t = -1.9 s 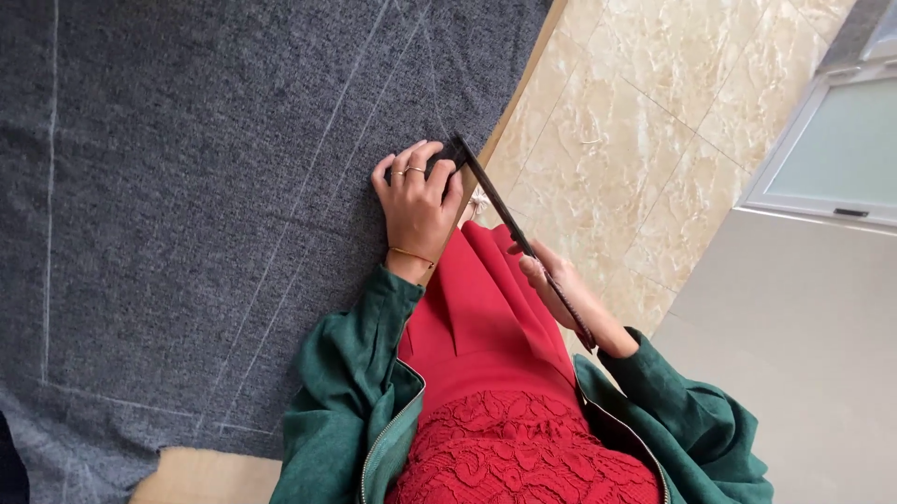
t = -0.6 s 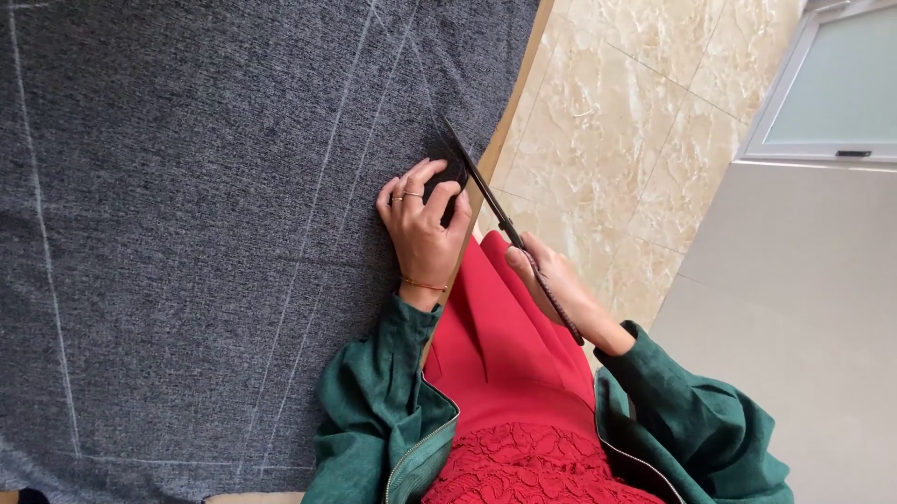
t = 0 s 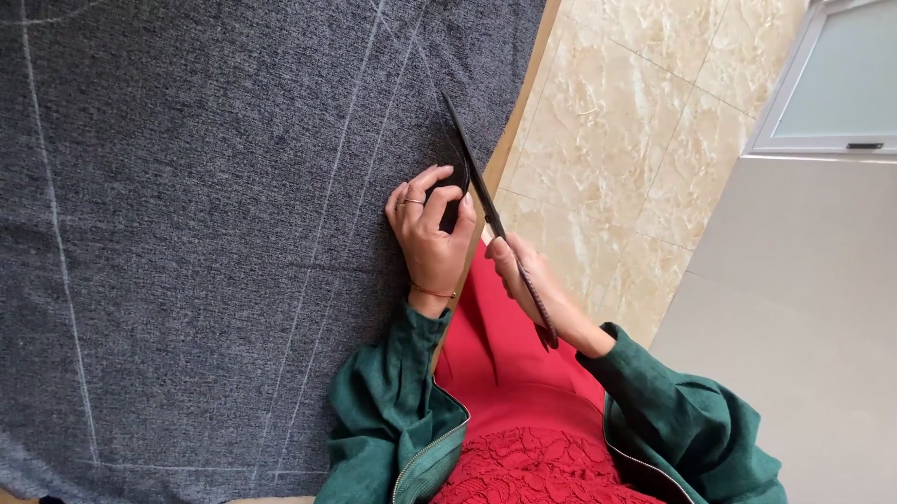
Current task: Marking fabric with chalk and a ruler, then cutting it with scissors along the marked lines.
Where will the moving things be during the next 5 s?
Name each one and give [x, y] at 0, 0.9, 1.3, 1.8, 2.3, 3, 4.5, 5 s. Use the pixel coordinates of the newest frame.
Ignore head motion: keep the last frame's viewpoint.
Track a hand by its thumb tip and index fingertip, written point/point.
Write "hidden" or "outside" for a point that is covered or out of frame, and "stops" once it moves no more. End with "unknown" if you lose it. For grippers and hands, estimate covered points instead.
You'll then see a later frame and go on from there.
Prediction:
large tailor's scissors: [499, 228] [483, 205] [480, 186] [486, 180] [495, 157] [498, 143] [551, 30] [552, 52]
left hand: [467, 194]/[461, 202] [462, 195]/[454, 203] [464, 196]/[456, 204] [463, 196]/[456, 204] [462, 196]/[455, 204] [464, 195]/[457, 203] [498, 192]/[498, 173] [488, 182]/[491, 175]
right hand: [501, 240]/[487, 262] [483, 208]/[471, 251] [484, 190]/[467, 226] [486, 178]/[472, 219] [490, 156]/[494, 197] [490, 138]/[503, 188] [579, 23]/[526, 58] [581, 49]/[531, 68]

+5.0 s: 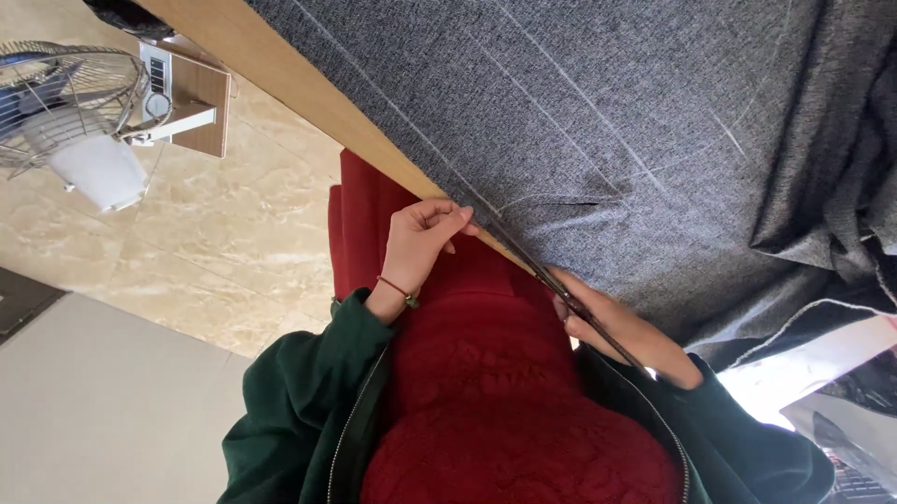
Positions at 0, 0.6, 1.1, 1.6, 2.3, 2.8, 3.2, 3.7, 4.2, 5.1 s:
large tailor's scissors: [561, 291] [557, 291] [552, 292] [551, 287] [523, 261] [516, 250] [492, 229] [494, 223] [477, 214] [462, 189]
thin grey fabric strip: hidden hidden hidden hidden [467, 217] [457, 209] [449, 201] [411, 168] [407, 171] [392, 159]
left hand: [471, 211]/[472, 214] [468, 212]/[470, 214] [466, 213]/[471, 213] [467, 212]/[473, 214] [465, 217]/[470, 219] [464, 223]/[470, 223] [461, 227]/[467, 225] [398, 150]/[382, 144] [390, 157]/[388, 154] [388, 162]/[385, 162]
right hand: [566, 317]/[544, 269] [558, 316]/[533, 272] [545, 304]/[526, 266] [537, 292]/[522, 268] [510, 265]/[493, 252] [511, 263]/[505, 266] [485, 233]/[484, 247] [491, 244]/[493, 251] [476, 225]/[475, 243] [457, 202]/[459, 220]

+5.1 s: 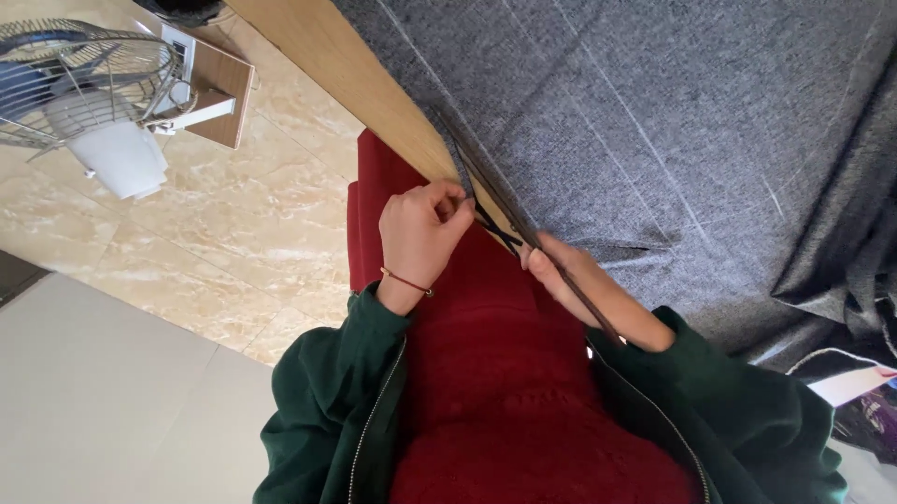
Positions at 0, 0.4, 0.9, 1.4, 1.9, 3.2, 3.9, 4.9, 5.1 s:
large tailor's scissors: [528, 231] [513, 211] [493, 184] [474, 155] [458, 130] [416, 83] [391, 49] [369, 14] [370, 2]
thin grey fabric strip: [471, 200] [464, 197] [455, 187] [449, 180] [445, 171] [387, 85] [371, 59] [364, 54] [362, 50]
left hand: [468, 203]/[464, 201] [462, 208]/[457, 207] [455, 210]/[452, 210] [455, 213]/[448, 215] [460, 216]/[449, 219] outside [324, 1]/[311, 7] stops
right hand: [527, 246]/[518, 258] [519, 229]/[510, 244] [499, 199]/[485, 207] [475, 173]/[472, 192] [456, 142]/[467, 183] [408, 88]/[434, 148] [381, 48]/[406, 118] [358, 15]/[401, 98] [355, 0]/[402, 93]

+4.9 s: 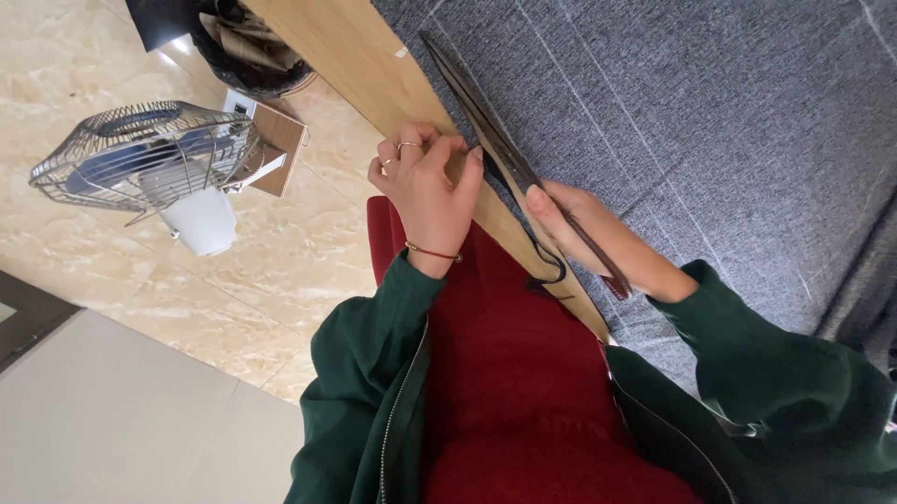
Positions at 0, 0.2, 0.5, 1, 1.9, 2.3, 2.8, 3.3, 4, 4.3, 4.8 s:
large tailor's scissors: [526, 175] [533, 172] [516, 142] [509, 133] [603, 239] [602, 285] [588, 292] [610, 293] [658, 358] [680, 412] [738, 442]
thin grey fabric strip: [505, 192] [504, 189] [497, 182] [495, 181] [302, 125] [137, 2] hidden hidden hidden hidden hidden
small white tape scrap: [401, 52] [401, 52] [401, 52] [401, 52] [517, 85] [539, 161] [514, 159] outside hidden hidden hidden
left hand: [474, 155]/[463, 156] [473, 154]/[464, 156] [474, 154]/[465, 156] [475, 157]/[464, 158] [200, 95]/[190, 100] outside [507, 161]/[498, 134] [329, 13]/outside [622, 235]/[626, 166] [660, 295]/[704, 254] [690, 326]/[714, 319]
right hand: [528, 184]/[536, 229] [538, 183]/[539, 226] [519, 151]/[522, 201] [511, 137]/[527, 189] [631, 286]/[597, 298] [629, 331]/[586, 336] [617, 331]/[572, 337] [638, 336]/[582, 339] [673, 394]/[621, 364] [696, 439]/[645, 427] [764, 468]/[705, 449]

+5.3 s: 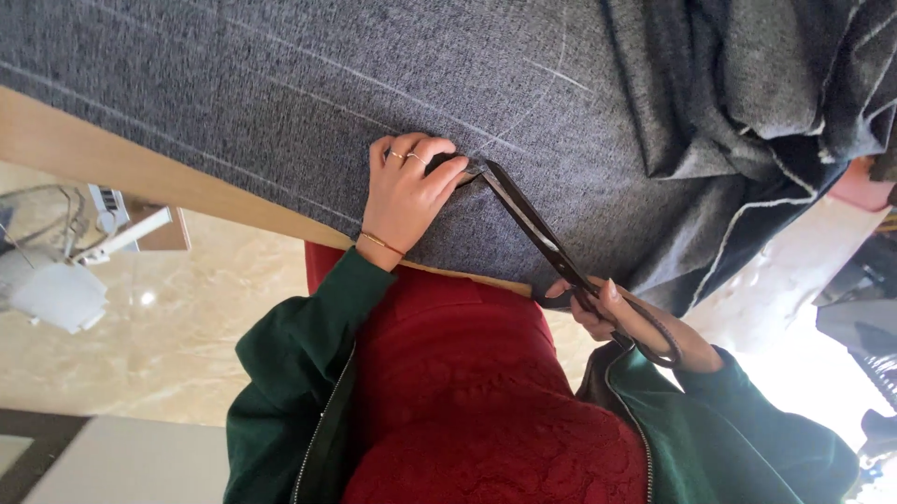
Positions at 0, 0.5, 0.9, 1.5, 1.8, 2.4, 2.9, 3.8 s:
large tailor's scissors: [568, 269] [588, 228] [594, 219] [590, 210] [588, 206] [574, 202] [581, 213] [558, 193]
left hand: [463, 165]/[464, 163] [468, 171]/[454, 175] [466, 169]/[446, 174] [465, 168]/[446, 172] [442, 177]/[431, 166] [450, 232]/[440, 166] unknown
right hand: [610, 276]/[560, 307] [611, 241]/[580, 262] [601, 236]/[586, 236] [591, 229]/[588, 230] [588, 220]/[594, 234] [583, 208]/[571, 229] [589, 225]/[583, 243] [559, 201]/[562, 223]

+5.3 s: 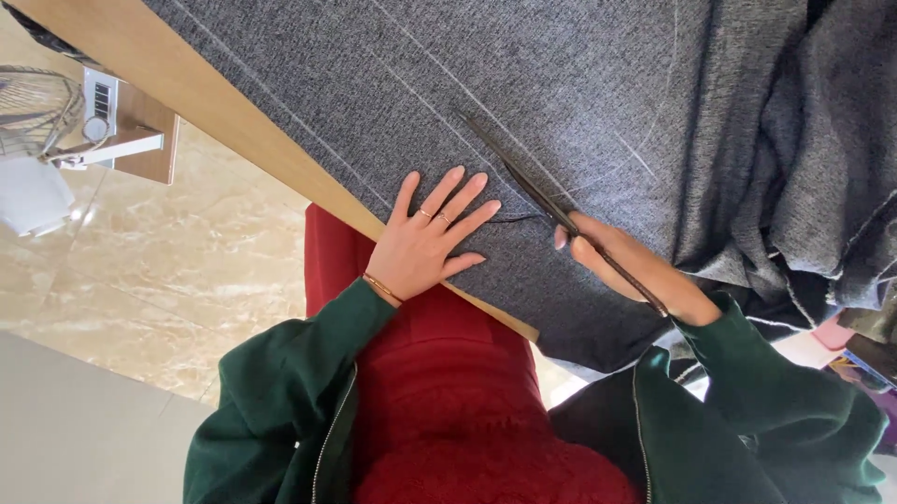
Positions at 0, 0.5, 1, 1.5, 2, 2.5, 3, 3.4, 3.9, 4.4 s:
large tailor's scissors: [566, 223] [541, 193] [527, 191] [533, 198] [504, 170] [482, 142] [474, 135] [435, 97] [410, 75] [393, 54]
left hand: [488, 256]/[502, 202] [489, 256]/[500, 200] [484, 254]/[496, 198] [417, 159]/[397, 132] [427, 172]/[389, 155] [425, 175]/[390, 153] [422, 173]/[388, 151] [419, 171]/[389, 148] [417, 170]/[388, 148] [405, 165]/[380, 137]
right hand: [569, 230]/[555, 251] [541, 200]/[533, 224] [531, 195]/[539, 239] [546, 202]/[529, 239] [507, 179]/[504, 213] [481, 153]/[492, 191] [470, 142]/[482, 185] [427, 100]/[450, 160] [406, 82]/[437, 138] [385, 58]/[418, 124]

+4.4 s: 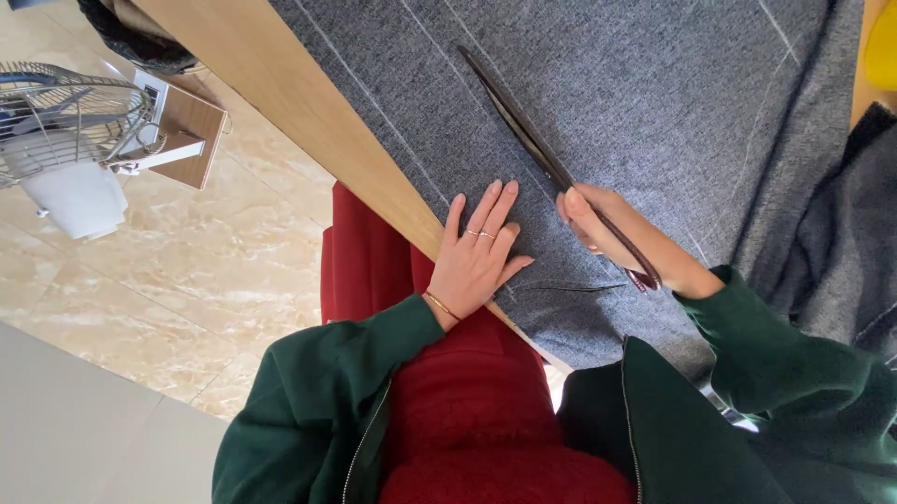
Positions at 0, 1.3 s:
large tailor's scissors: [561, 178] [511, 101]
left hand: [536, 251]/[513, 223] [463, 126]/[402, 42]
right hand: [563, 186]/[564, 227] [509, 122]/[521, 156]

